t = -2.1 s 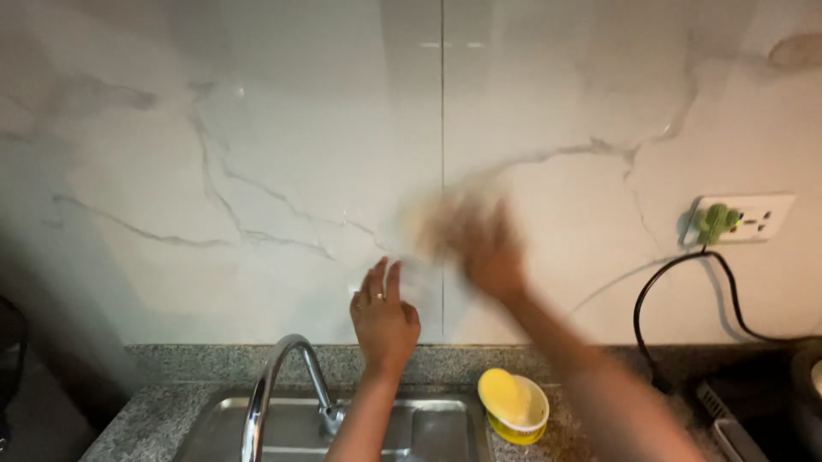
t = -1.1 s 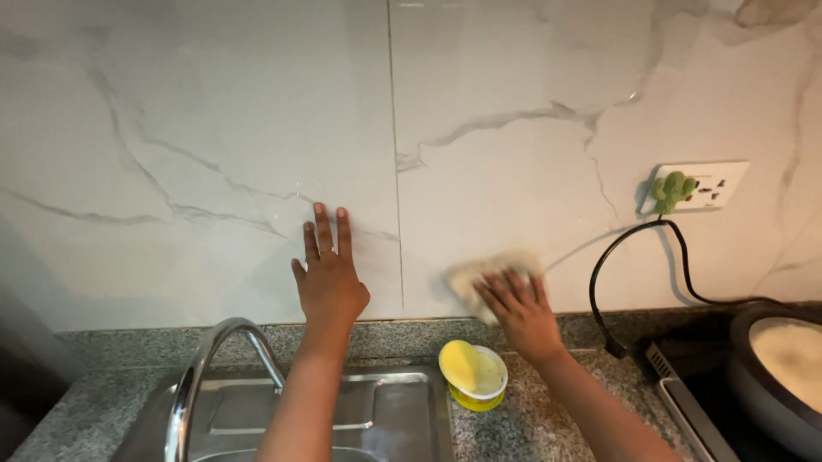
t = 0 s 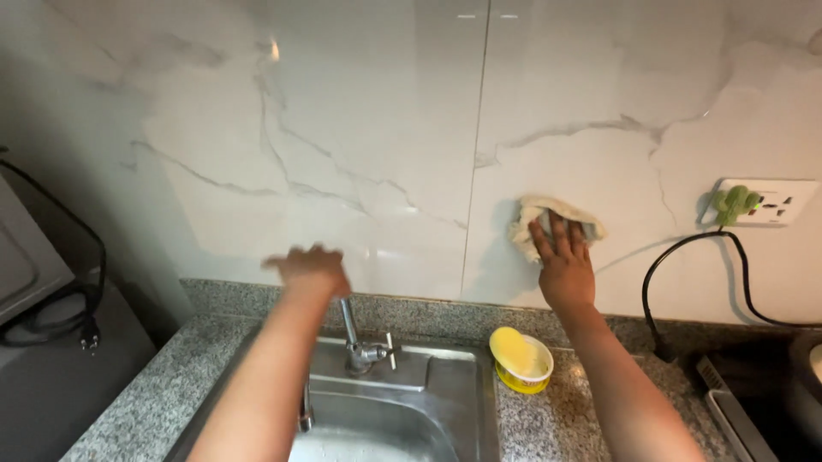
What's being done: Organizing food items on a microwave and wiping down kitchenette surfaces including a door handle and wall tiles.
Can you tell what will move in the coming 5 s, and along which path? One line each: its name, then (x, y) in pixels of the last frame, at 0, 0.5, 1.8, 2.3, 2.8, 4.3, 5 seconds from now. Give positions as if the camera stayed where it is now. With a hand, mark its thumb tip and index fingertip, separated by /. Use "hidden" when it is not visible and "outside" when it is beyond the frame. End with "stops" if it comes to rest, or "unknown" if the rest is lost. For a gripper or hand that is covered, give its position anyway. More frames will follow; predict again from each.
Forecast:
off-white cleaning cloth: (552, 225) (526, 240) (282, 253) (291, 187) (219, 106) (275, 146) (326, 165)
chrome gooseneck faucet spout: (321, 295) (291, 341) (289, 294) stops
left hand: (336, 281)/(335, 255) (336, 264)/(333, 254) unknown
right hand: (548, 265)/(533, 222) (512, 246)/(524, 224) (287, 262)/(258, 246) (287, 213)/(272, 188) (217, 140)/(205, 117) (278, 167)/(260, 151) (322, 192)/(311, 163)

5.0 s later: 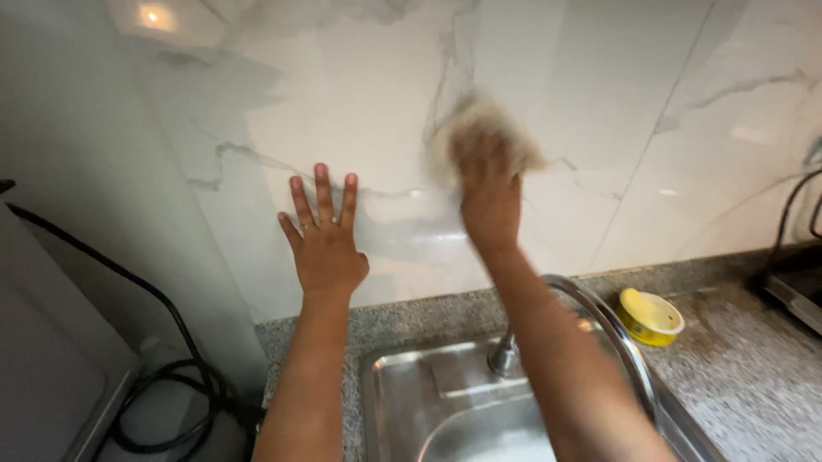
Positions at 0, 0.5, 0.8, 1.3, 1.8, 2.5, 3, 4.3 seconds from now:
off-white cleaning cloth: (483, 141) (591, 331) (576, 309) (585, 284) (636, 394) (646, 443) hidden (544, 386)
chrome gooseneck faucet spout: (591, 302) (591, 302) (591, 302) (591, 302) (655, 348) (619, 336) (614, 333) (629, 331)
left hand: (346, 252)/(347, 179) (357, 257)/(356, 180) (367, 263)/(363, 187) (485, 271)/(451, 213) (661, 314)/(648, 314) (623, 299)/(612, 300) (620, 306)/(600, 312) (629, 303)/(611, 307)
right hand: (473, 176)/(462, 141) (622, 361)/(578, 321) (560, 301)/(547, 295) (611, 326)/(580, 276) (640, 407)/(633, 366) (645, 435)/(640, 416) (522, 366)/(526, 378) (544, 381)/(549, 375)

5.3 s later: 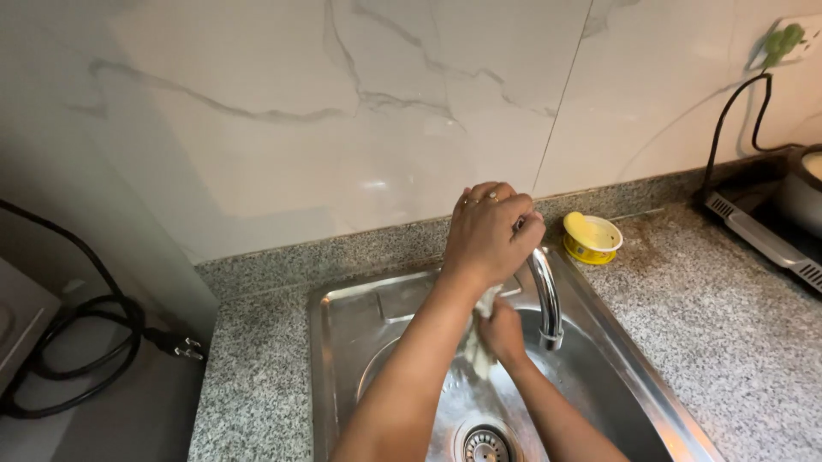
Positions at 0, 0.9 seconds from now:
off-white cleaning cloth: (483, 331) (436, 264)
right hand: (479, 313)/(484, 296) (460, 309)/(463, 291)

